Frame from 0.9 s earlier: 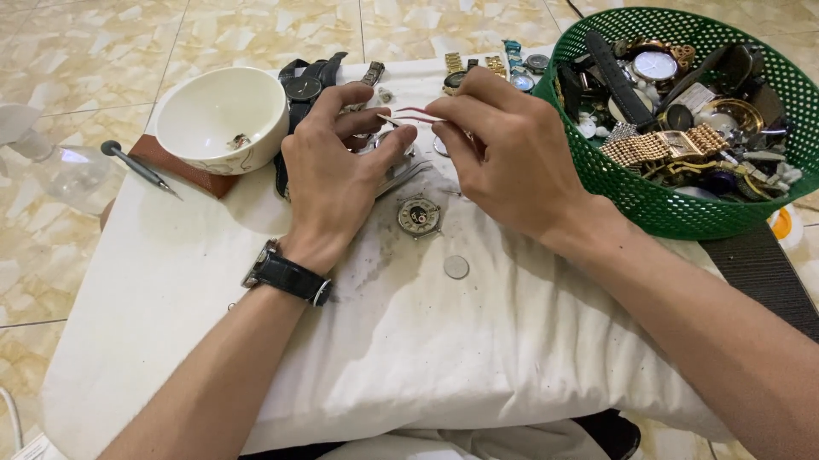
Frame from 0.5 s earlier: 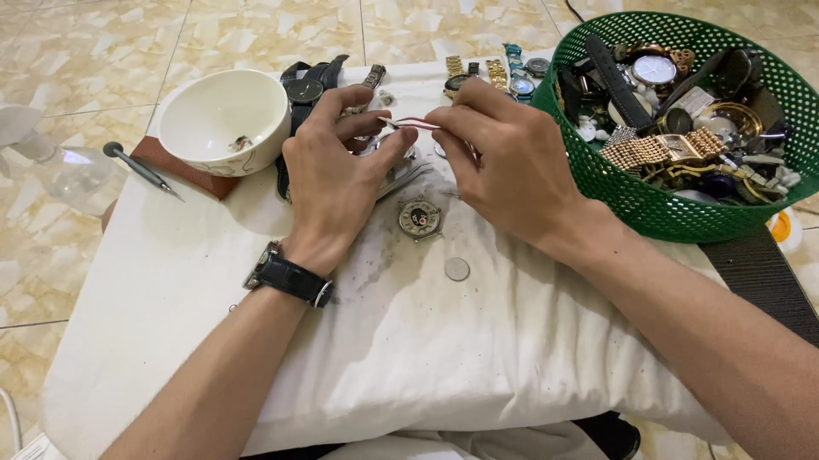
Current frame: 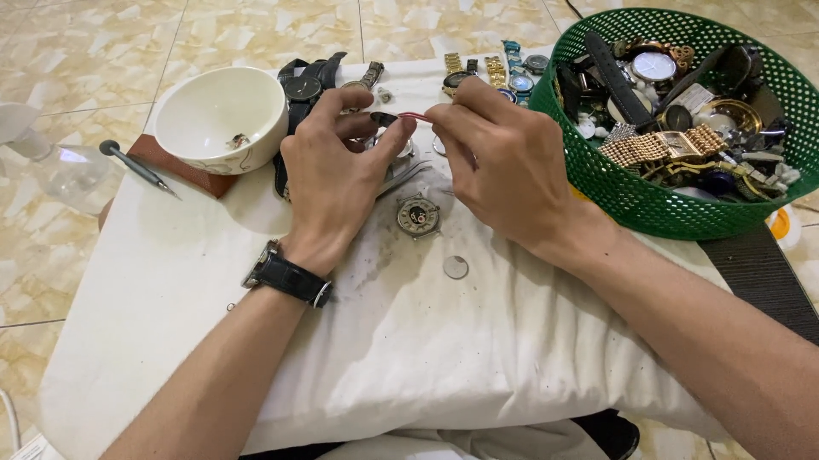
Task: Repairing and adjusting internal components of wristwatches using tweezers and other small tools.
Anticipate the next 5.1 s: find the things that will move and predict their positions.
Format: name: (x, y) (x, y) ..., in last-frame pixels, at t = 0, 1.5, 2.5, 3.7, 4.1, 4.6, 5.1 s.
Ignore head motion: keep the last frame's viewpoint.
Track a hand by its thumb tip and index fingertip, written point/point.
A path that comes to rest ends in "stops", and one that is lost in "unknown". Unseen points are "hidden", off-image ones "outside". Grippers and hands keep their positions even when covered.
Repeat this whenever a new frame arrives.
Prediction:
red curved tweezers: (424, 118) (412, 120) stops
left hand: (410, 126)/(372, 100) (410, 137)/(387, 101) stops
right hand: (443, 124)/(428, 115) (438, 131)/(420, 118) (437, 131)/(421, 122) stops

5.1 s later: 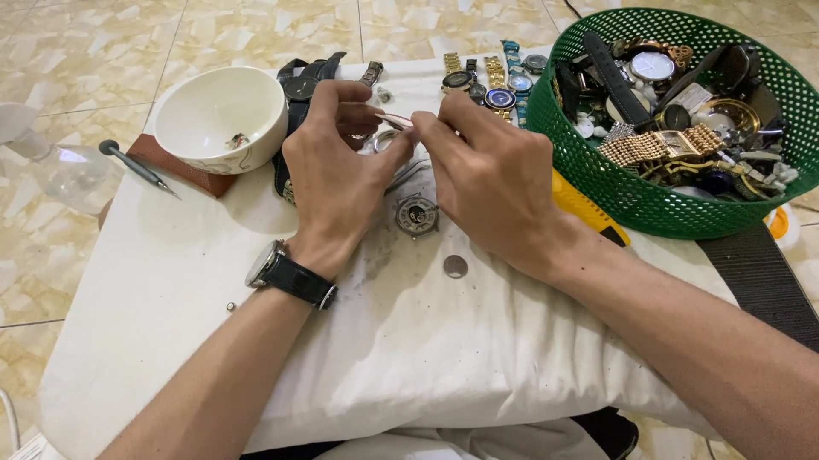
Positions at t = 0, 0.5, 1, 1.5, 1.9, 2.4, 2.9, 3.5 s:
red curved tweezers: (408, 121) (409, 121) (407, 122) (408, 122) (409, 120) (412, 123) (416, 119) (430, 115)
right hand: (431, 134)/(415, 115) (433, 133)/(417, 118) (430, 135)/(411, 114) (432, 135)/(413, 116) (429, 129)/(415, 116) (434, 129)/(418, 118) (439, 126)/(418, 111) (440, 118)/(430, 113)

